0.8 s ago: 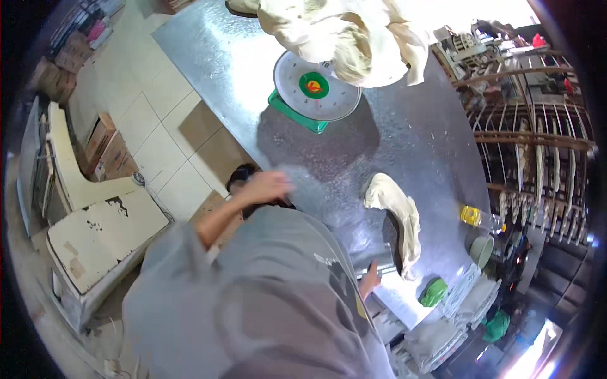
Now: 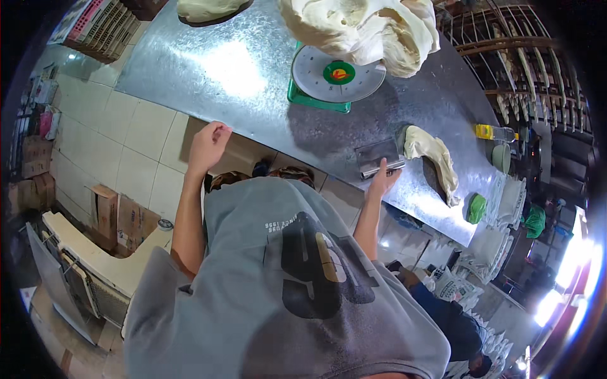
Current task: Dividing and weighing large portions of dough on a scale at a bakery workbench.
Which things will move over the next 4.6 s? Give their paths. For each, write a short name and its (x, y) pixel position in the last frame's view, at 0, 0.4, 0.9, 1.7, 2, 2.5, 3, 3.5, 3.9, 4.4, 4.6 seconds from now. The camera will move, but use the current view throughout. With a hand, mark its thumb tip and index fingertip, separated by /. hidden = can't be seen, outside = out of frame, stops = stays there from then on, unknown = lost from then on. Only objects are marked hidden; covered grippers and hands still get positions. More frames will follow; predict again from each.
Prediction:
large mass of dough: (360, 28) (360, 28) (348, 17) (415, 34) (453, 39) (227, 96) (220, 90) (146, 3) (220, 62) (206, 68) (213, 65)
metal dough scraper: (377, 159) (361, 149) stops
left hand: (227, 131)/(226, 132) (246, 26)/(244, 23) (331, 33)/(299, 2) (398, 72)/(377, 38) (404, 95)/(411, 76) (172, 111)/(171, 94) (253, 61)/(246, 61) outside/(211, 3) (196, 94)/(198, 88) (193, 73)/(187, 59) (231, 70)/(237, 46)
right hand: (387, 164)/(396, 165) (402, 110)/(416, 105) (396, 36)/(399, 27) (493, 77)/(487, 54) (482, 75)/(499, 27) (216, 134)/(243, 120) (272, 83)/(298, 93) (246, 29)/(274, 34) (222, 129)/(238, 114) (243, 100)/(278, 92) (235, 151)/(247, 164)

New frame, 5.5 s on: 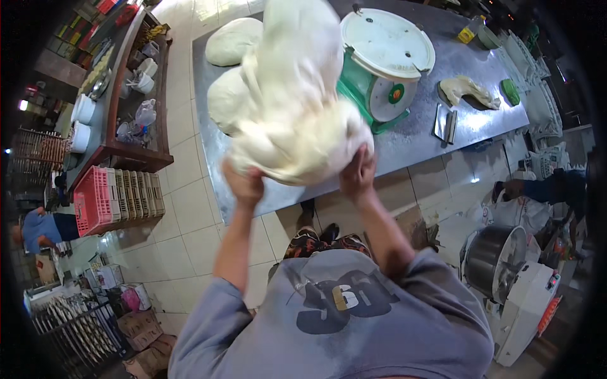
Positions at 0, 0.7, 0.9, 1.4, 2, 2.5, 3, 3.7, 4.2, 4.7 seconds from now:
large mass of dough: (296, 104) (323, 138) (320, 138) (310, 121) (329, 145) (322, 118) (307, 106) (344, 36) stops
green dial scale with white platter: (382, 68) (382, 68) (382, 68) (382, 68) (382, 68) (382, 68) (382, 68) (369, 89) (389, 44) (424, 31)
metal dough scraper: (445, 124) (445, 124) (445, 124) (445, 124) (445, 124) (445, 124) (445, 124) (445, 124) (413, 148) (402, 170)
left hand: (253, 172)/(235, 160) (334, 140)/(326, 119) (339, 132)/(336, 122) (338, 132)/(337, 127) (317, 205)/(307, 193) (290, 162)/(281, 155) (274, 139)/(281, 128) (345, 170)/(332, 137) (343, 89)/(331, 78) (391, 95)/(374, 69)
right hand: (350, 147)/(335, 134) (354, 147)/(370, 138) (347, 138)/(357, 122) (332, 151)/(364, 140) (336, 208)/(339, 186) (361, 162)/(372, 152) (348, 179)/(339, 172) (398, 159)/(416, 154) (383, 177)/(395, 177) (379, 199)/(381, 204)

